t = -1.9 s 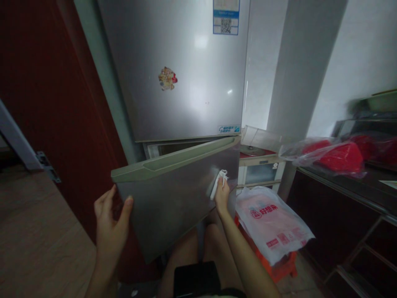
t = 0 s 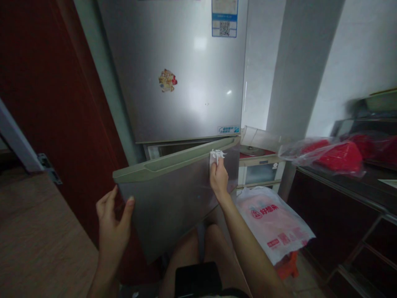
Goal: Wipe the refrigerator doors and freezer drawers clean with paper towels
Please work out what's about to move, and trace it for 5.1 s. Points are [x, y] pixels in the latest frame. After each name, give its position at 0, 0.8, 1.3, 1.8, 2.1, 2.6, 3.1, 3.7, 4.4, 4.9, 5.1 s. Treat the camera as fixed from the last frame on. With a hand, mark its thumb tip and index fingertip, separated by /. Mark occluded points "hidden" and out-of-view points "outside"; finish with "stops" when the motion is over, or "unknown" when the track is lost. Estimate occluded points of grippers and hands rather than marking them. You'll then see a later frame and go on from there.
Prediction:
white paper towel: [216, 157] [216, 190] [216, 167] [217, 169] [220, 166] [214, 158] [216, 199] [211, 155] [214, 185] [209, 174] [212, 198]
right hand: [215, 163]/[213, 160] [215, 192]/[212, 192] [216, 166]/[212, 169] [218, 166]/[215, 169] [221, 163]/[217, 165] [212, 158]/[208, 159] [215, 204]/[210, 203] [208, 159]/[204, 157] [215, 182]/[212, 180] [206, 179]/[202, 176] [209, 201]/[206, 197]

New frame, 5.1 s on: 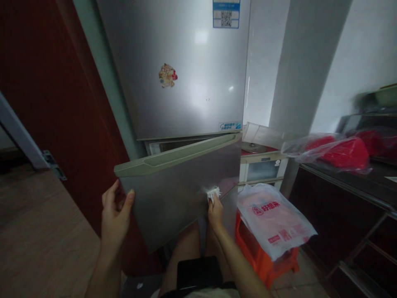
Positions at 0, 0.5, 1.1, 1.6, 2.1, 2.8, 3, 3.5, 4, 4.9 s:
white paper towel: [213, 194] [208, 168] [210, 199] [206, 162] [204, 198] [196, 163] [193, 160] [198, 215] [189, 165] [190, 210]
right hand: [210, 198]/[207, 193] [207, 167]/[203, 167] [208, 204]/[204, 200] [203, 162]/[198, 163] [203, 207]/[196, 201] [193, 166]/[188, 165] [190, 169]/[184, 164] [200, 223]/[190, 217] [189, 167]/[183, 163] [192, 210]/[185, 208]

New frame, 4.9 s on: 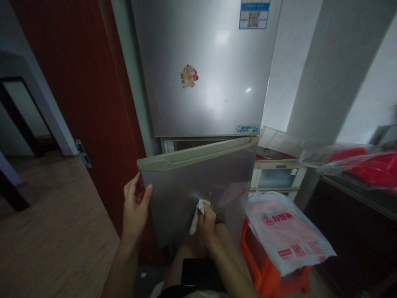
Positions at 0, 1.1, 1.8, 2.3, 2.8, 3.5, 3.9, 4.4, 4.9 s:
white paper towel: [200, 210] [192, 223] [187, 172] [185, 239] [197, 206] [184, 236] [178, 228] [171, 177] [174, 244]
left hand: [150, 184]/[142, 173] [141, 186]/[140, 174] [142, 188]/[140, 175] [142, 189]/[141, 175] stops
right hand: [203, 210]/[196, 207] [193, 228]/[186, 226] [184, 177]/[179, 172] [182, 240]/[180, 241] [197, 212]/[189, 207] [182, 242]/[177, 239] [180, 228]/[175, 227] [174, 175]/[168, 174] [170, 245]/[170, 249]

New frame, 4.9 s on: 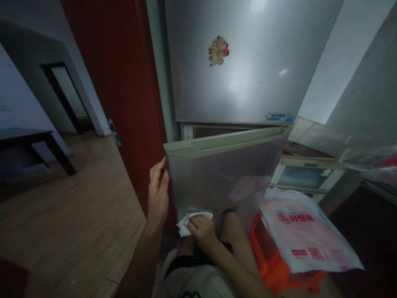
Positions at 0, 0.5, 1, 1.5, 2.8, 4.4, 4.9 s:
white paper towel: [190, 222] [186, 201] [177, 158] [184, 227] [186, 224] [210, 230] [226, 222]
left hand: [167, 171]/[166, 158] [160, 170]/[166, 158] [155, 171]/[167, 162] [155, 170]/[166, 160] [156, 170]/[165, 160] [160, 166]/[162, 153] [163, 170]/[164, 161]
right hand: [188, 222]/[187, 225] [188, 200]/[182, 198] [174, 161]/[174, 166] [185, 224]/[182, 229] [184, 224]/[184, 228] [212, 213]/[206, 217] [230, 214]/[226, 210]

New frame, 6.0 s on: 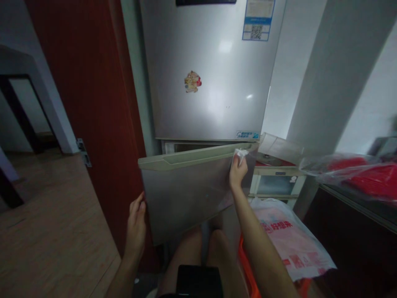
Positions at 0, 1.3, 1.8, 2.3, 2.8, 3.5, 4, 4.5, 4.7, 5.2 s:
white paper towel: [240, 156] [249, 168] [166, 195] [190, 195] [250, 182] [154, 226] [218, 202] [256, 195] [246, 195] [192, 220]
left hand: [142, 202]/[144, 193] [141, 203]/[144, 193] [135, 202]/[144, 193] [131, 204]/[142, 196] [134, 208]/[143, 201] [132, 206]/[143, 197] stops
right hand: [237, 156]/[234, 156] [253, 161]/[247, 164] [160, 200]/[160, 200] [190, 197]/[187, 199] [251, 176]/[250, 180] [148, 230]/[149, 232] [219, 205]/[215, 205] [256, 187]/[258, 188] [246, 189]/[245, 192] [187, 227]/[185, 220]

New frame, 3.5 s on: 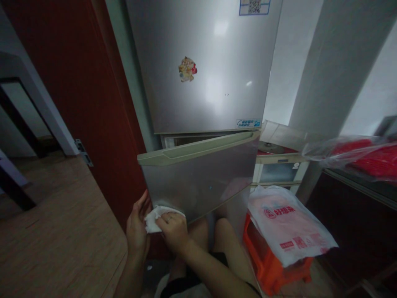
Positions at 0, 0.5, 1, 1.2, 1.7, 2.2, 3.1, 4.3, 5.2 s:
white paper towel: [160, 219] [222, 193] [259, 184] [249, 184] [197, 211] [167, 229] [184, 248] [153, 143] [224, 133]
silver fridge door with green trim: [200, 180] [200, 180] [201, 181] [201, 181] [202, 180] [201, 179] [201, 178] [205, 172] [201, 179]
left hand: [137, 202]/[147, 192] [137, 200]/[148, 192] [139, 202]/[147, 192] [139, 202]/[148, 192] [139, 202]/[147, 192] [141, 197]/[147, 187] [193, 254]/[198, 224] [147, 149]/[159, 141] [226, 136]/[224, 137]
right hand: [155, 223]/[156, 224] [222, 195]/[219, 195] [259, 175]/[261, 176] [249, 178]/[248, 181] [193, 218]/[191, 211] [164, 234]/[161, 233] [188, 238]/[180, 239] [205, 152]/[203, 143] [210, 159]/[209, 149]

